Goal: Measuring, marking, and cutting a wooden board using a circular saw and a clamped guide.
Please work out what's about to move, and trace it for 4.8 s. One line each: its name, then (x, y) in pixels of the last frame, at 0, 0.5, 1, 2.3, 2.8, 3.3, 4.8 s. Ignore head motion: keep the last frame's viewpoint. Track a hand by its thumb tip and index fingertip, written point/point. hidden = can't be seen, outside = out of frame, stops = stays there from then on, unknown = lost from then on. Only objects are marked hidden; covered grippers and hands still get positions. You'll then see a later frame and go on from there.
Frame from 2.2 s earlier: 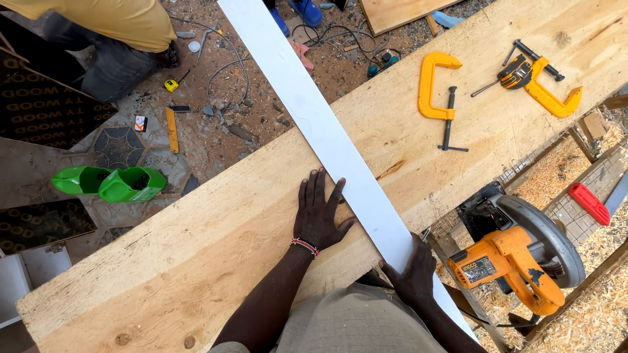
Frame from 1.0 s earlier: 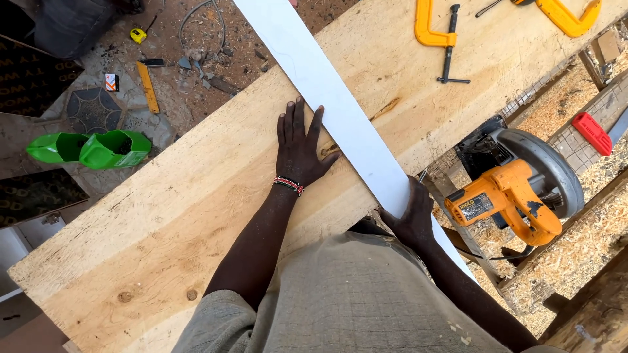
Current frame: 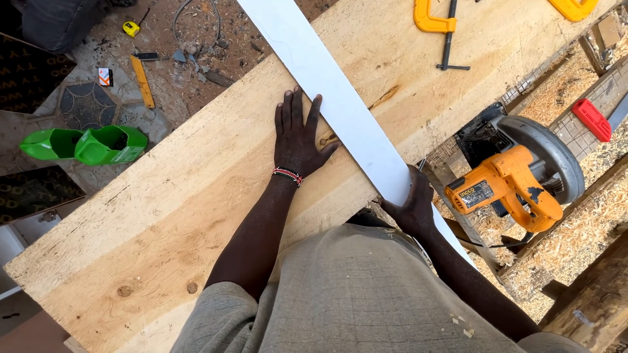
long white guide strip: (339, 101) (338, 99) (338, 99) (332, 91) (318, 79) (326, 75) (326, 75)
yellow C-clamp: (431, 18) (431, 18) (431, 18) (431, 18) (431, 18) outside (411, 121)
striped pencil: (422, 165) (421, 164) (421, 165) (422, 167) hidden hidden (305, 165)
left hand: (341, 144)/(320, 95) (341, 145)/(319, 95) (340, 144)/(318, 95) (339, 144)/(317, 96) (346, 148)/(335, 103) (320, 198)/(324, 168) (338, 183)/(325, 138)

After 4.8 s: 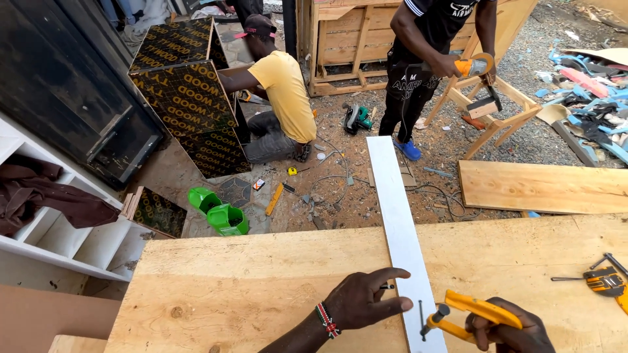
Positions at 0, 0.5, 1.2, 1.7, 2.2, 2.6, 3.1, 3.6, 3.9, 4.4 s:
yellow C-clamp: (471, 314) (404, 290) (417, 340) outside outside outside outside outside outside outside
striped pencil: (387, 286) (387, 282) (401, 301) (415, 319) outside outside outside outside outside outside
left hand: (406, 306)/(405, 281) (394, 284)/(400, 274) (414, 312)/(426, 276) (424, 333)/(402, 330) outside outside outside outside outside outside
right hand: (488, 336)/(480, 325) (439, 329)/(441, 296) (427, 343)/(434, 341) outside outside outside outside outside outside outside

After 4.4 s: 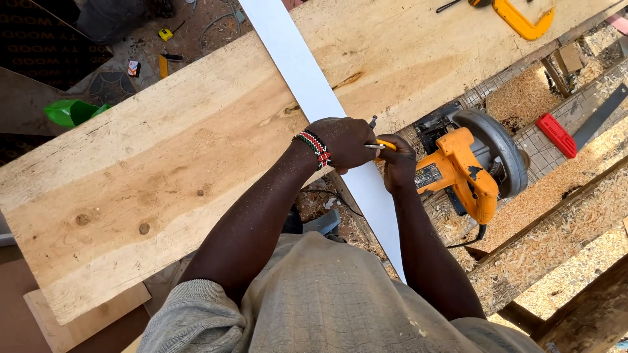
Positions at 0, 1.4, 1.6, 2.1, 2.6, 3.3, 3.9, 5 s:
yellow C-clamp: (385, 145) hidden (382, 145) (383, 146) (376, 147) (391, 148) (371, 143) (382, 145)
striped pencil: (374, 146) (415, 151) (406, 145) (385, 130) (365, 116) (400, 132) (401, 156) (383, 132)
left hand: (377, 149)/(363, 161) (402, 154)/(413, 140) (372, 147)/(372, 114) (372, 151)/(376, 106) (358, 135)/(354, 92) (383, 146)/(396, 105) (384, 166)/(394, 133) (370, 144)/(356, 131)

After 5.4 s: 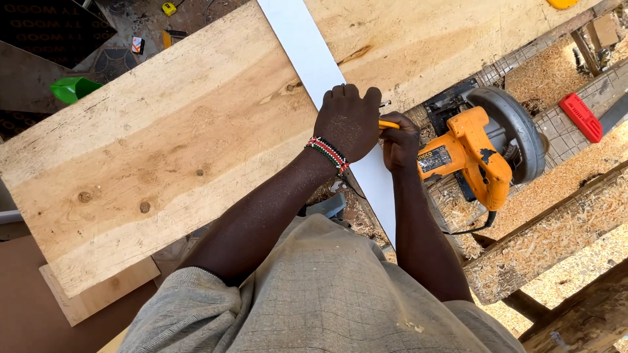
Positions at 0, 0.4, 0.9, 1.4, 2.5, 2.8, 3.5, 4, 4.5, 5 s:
yellow C-clamp: (388, 125) (383, 128) (373, 125) (373, 125) (374, 128) (377, 131) (372, 122) (368, 131) (379, 140) (379, 140)
yellow C-clamp: (562, 4) (562, 4) (562, 4) (562, 4) (562, 4) (562, 4) (562, 4) (562, 4) outside outside
striped pencil: (385, 103) (384, 101) (262, 89) outside (240, 0) outside (242, 2) outside outside outside
left hand: (371, 118)/(368, 109) (375, 101)/(382, 94) (271, 85)/(269, 88) outside/(243, 9) outside/(249, 13) outside/(251, 13) outside/(251, 13) outside/(249, 10) outside outside
right hand: (377, 133)/(379, 121) (379, 134)/(378, 118) (381, 123)/(360, 99) (390, 131)/(380, 116) (358, 126)/(391, 140) (360, 126)/(378, 144) (369, 98)/(377, 90) (369, 95)/(370, 93) (519, 1)/outside outside

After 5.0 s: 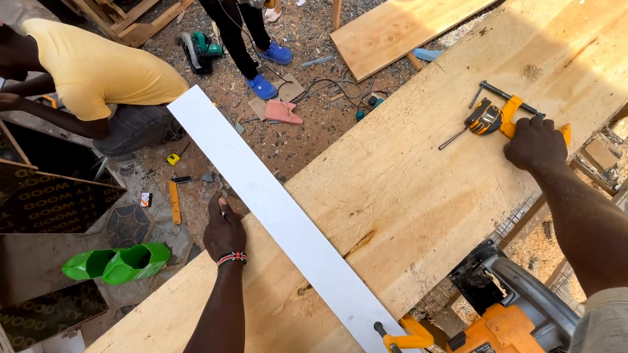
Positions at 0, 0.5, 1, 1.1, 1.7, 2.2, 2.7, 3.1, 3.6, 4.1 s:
yellow C-clamp: (518, 118) (590, 139) (348, 160) (333, 130) (266, 164) (266, 187) (274, 189) (260, 191) (259, 184) (265, 187)
striped pencil: (223, 211) (227, 208) (229, 211) (230, 213) (232, 216) (234, 216) (209, 236) (254, 228) (276, 194) (272, 224)
left hand: (221, 202)/(220, 194) (225, 202)/(226, 208) (226, 201)/(231, 211) (224, 202)/(231, 211) (230, 201)/(231, 211) (235, 201)/(235, 213) (211, 213)/(215, 212) (267, 237)/(264, 206) (293, 200)/(285, 186) (289, 223)/(279, 221)
right hand: (508, 147)/(522, 129) (582, 135)/(583, 128) (349, 153)/(350, 154) (323, 124)/(328, 118) (267, 154)/(267, 144) (265, 183)/(264, 172) (263, 179)/(262, 165) (263, 182)/(263, 167) (272, 168)/(267, 159) (268, 180)/(266, 162)

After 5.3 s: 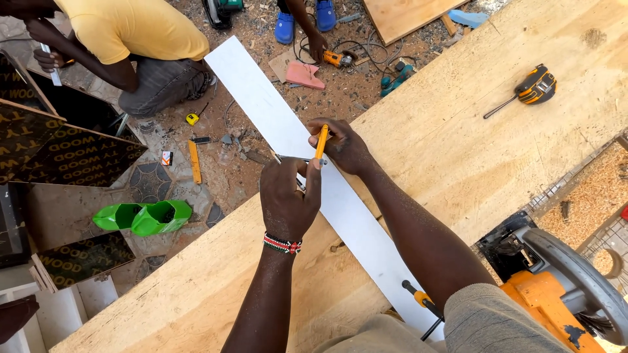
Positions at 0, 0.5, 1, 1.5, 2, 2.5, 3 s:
striped pencil: (292, 175) (324, 113) (344, 153) (363, 191) (342, 161) (295, 170) (297, 147)
left hand: (315, 160)/(310, 175) (348, 125)/(334, 138) (355, 182)/(345, 179) (375, 211)/(359, 220) (345, 164)/(359, 146) (336, 175)/(312, 143) (323, 181)/(322, 149)
right hand: (306, 141)/(305, 124) (310, 145)/(309, 129) (289, 142)/(289, 122) (302, 141)/(301, 126) (303, 143)/(302, 127) (306, 138)/(307, 122) (311, 143)/(307, 123)

